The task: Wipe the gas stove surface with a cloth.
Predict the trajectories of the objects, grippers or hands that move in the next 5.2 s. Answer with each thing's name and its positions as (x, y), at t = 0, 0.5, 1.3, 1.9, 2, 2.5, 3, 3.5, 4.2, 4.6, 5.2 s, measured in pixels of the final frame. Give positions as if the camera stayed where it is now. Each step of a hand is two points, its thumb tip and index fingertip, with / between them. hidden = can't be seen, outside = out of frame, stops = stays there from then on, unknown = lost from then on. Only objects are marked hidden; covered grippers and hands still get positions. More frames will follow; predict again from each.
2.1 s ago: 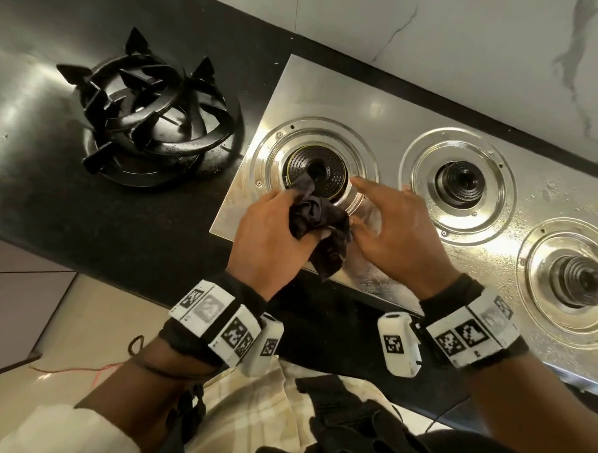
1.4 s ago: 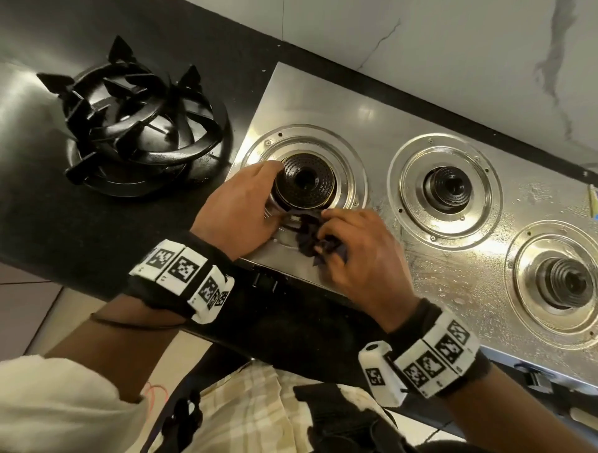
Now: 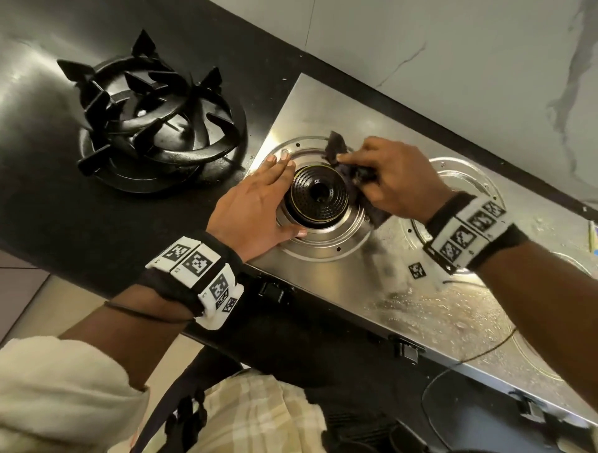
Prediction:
dark cleaning cloth: (353, 173) (329, 248) (290, 148) (261, 218) (262, 223) (267, 238) (358, 230) (328, 223) (319, 196) (312, 181) (293, 212)
left hand: (301, 227)/(291, 160) (305, 226)/(292, 158) (301, 241)/(281, 157) (297, 240)/(227, 147) (296, 250)/(243, 152) (266, 260)/(281, 190) (280, 235)/(282, 196) (304, 228)/(292, 155) (312, 217)/(307, 164) (307, 229)/(292, 168) (300, 226)/(290, 167)
right hand: (356, 179)/(339, 161) (333, 251)/(335, 229) (285, 154)/(282, 136) (261, 216)/(251, 199) (261, 223)/(252, 204) (269, 258)/(267, 235) (366, 237)/(359, 213) (344, 229)/(334, 201) (326, 217)/(326, 191) (324, 167)/(321, 154) (299, 218)/(292, 198)

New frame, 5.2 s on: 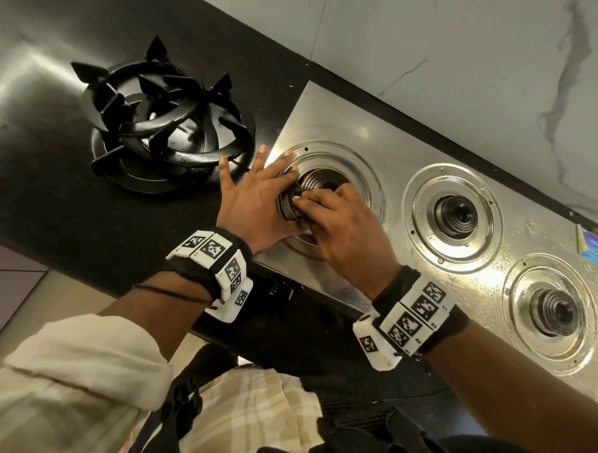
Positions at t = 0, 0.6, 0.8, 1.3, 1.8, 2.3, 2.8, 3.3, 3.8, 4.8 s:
dark cleaning cloth: (304, 213) (338, 181) (349, 197) (349, 251) (394, 153) (381, 207) (380, 205) (388, 194) (376, 288) (477, 315)
left hand: (310, 227)/(299, 170) (324, 219)/(311, 167) (324, 221)/(311, 168) (340, 217)/(329, 158) (341, 218)/(334, 176) (338, 218)/(333, 176) (337, 220)/(331, 176) (338, 222)/(332, 178) (355, 298)/(378, 250) (377, 321)/(376, 259)
right hand: (310, 219)/(303, 200) (337, 167)/(330, 153) (349, 176)/(346, 168) (352, 268)/(357, 242) (408, 147)/(403, 144) (390, 224)/(385, 206) (392, 213)/(386, 201) (399, 210)/(398, 195) (391, 314)/(389, 286) (478, 336)/(495, 312)

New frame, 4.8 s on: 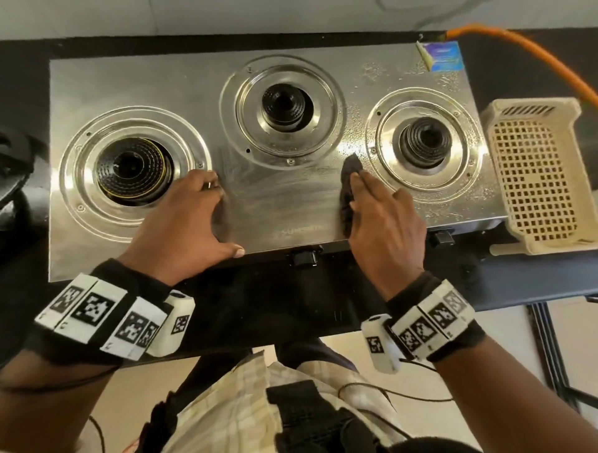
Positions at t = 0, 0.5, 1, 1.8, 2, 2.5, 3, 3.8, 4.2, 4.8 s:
dark cleaning cloth: (349, 190) (245, 189) (294, 190) (320, 198) (254, 209) (280, 173) (211, 85) (201, 70) (305, 59) (269, 65)
left hand: (246, 256)/(221, 198) (247, 247)/(233, 188) (253, 252)/(229, 170) (248, 263)/(227, 175) (239, 263)/(226, 177) (244, 257)/(228, 166) (253, 225)/(224, 124) (254, 221)/(221, 131) (261, 152)/(245, 98) (284, 156)/(256, 110)
right hand: (358, 208)/(363, 176) (263, 221)/(257, 191) (306, 186)/(309, 159) (326, 227)/(327, 194) (266, 242)/(261, 209) (289, 200)/(286, 167) (211, 85)/(216, 79) (203, 65)/(189, 53) (304, 62)/(289, 40) (278, 68)/(261, 51)

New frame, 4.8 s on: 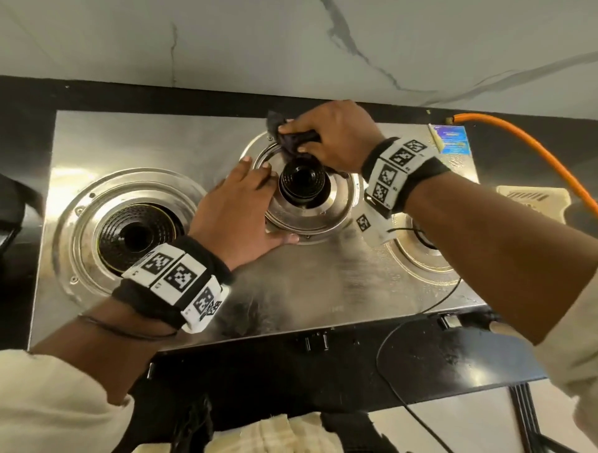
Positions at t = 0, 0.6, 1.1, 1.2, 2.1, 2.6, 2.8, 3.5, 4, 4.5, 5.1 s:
dark cleaning cloth: (291, 137) (348, 210) (347, 154) (353, 174) (334, 167) (272, 225) (254, 207) (330, 220) (275, 221) (246, 199) (286, 121)
left hand: (305, 238)/(275, 181) (300, 227)/(272, 175) (302, 226)/(272, 175) (300, 226)/(272, 177) (282, 216)/(273, 174) (265, 210)/(271, 174) (258, 207)/(270, 164) (268, 216)/(269, 168) (271, 248)/(266, 180) (244, 199)/(249, 158) (277, 124)/(292, 107)
right hand: (300, 142)/(284, 123) (360, 222)/(352, 205) (357, 161)/(353, 153) (362, 182)/(362, 178) (338, 176)/(339, 165) (279, 219)/(278, 216) (258, 196)/(258, 195) (336, 225)/(337, 218) (272, 225)/(279, 201) (328, 220)/(333, 201) (324, 218)/(320, 208)

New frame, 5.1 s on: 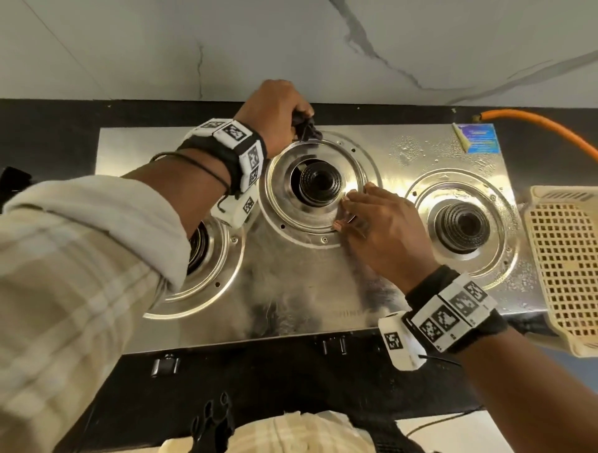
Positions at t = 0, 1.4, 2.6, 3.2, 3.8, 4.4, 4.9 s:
dark cleaning cloth: (304, 127) (328, 226) (348, 181) (305, 158) (355, 236) (267, 251) (231, 187)
left hand: (295, 130)/(310, 113) (331, 231)/(339, 211) (303, 214)/(287, 186) (306, 218)/(294, 187) (307, 219)/(290, 192) (261, 280)/(246, 205) (263, 288)/(222, 187)
right hand: (341, 222)/(338, 211) (348, 224)/(341, 208) (365, 178)/(361, 164) (313, 150)/(287, 149) (380, 237)/(382, 223) (273, 256)/(280, 244) (218, 157)/(227, 164)

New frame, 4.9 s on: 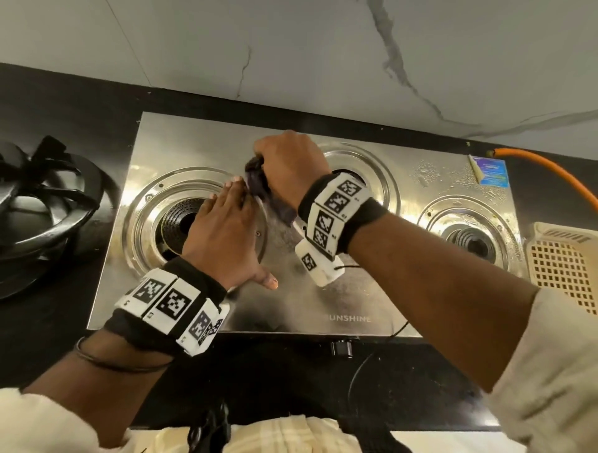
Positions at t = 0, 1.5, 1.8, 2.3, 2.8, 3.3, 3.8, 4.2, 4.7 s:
dark cleaning cloth: (263, 184) (336, 192) (361, 216) (331, 200) (370, 166) (390, 218) (285, 237) (378, 283) (274, 292)
left hand: (282, 284)/(254, 183) (349, 224)/(333, 173) (345, 225)/(328, 167) (342, 228)/(330, 167) (342, 229)/(328, 168) (340, 229)/(326, 169) (289, 332)/(281, 233) (290, 331)/(268, 236) (269, 338)/(265, 259)
right hand: (256, 154)/(262, 162) (343, 182)/(342, 184) (361, 204)/(360, 199) (332, 206)/(326, 200) (376, 161)/(365, 150) (404, 226)/(393, 211) (288, 263)/(283, 246) (384, 279)/(387, 257) (271, 316)/(269, 290)

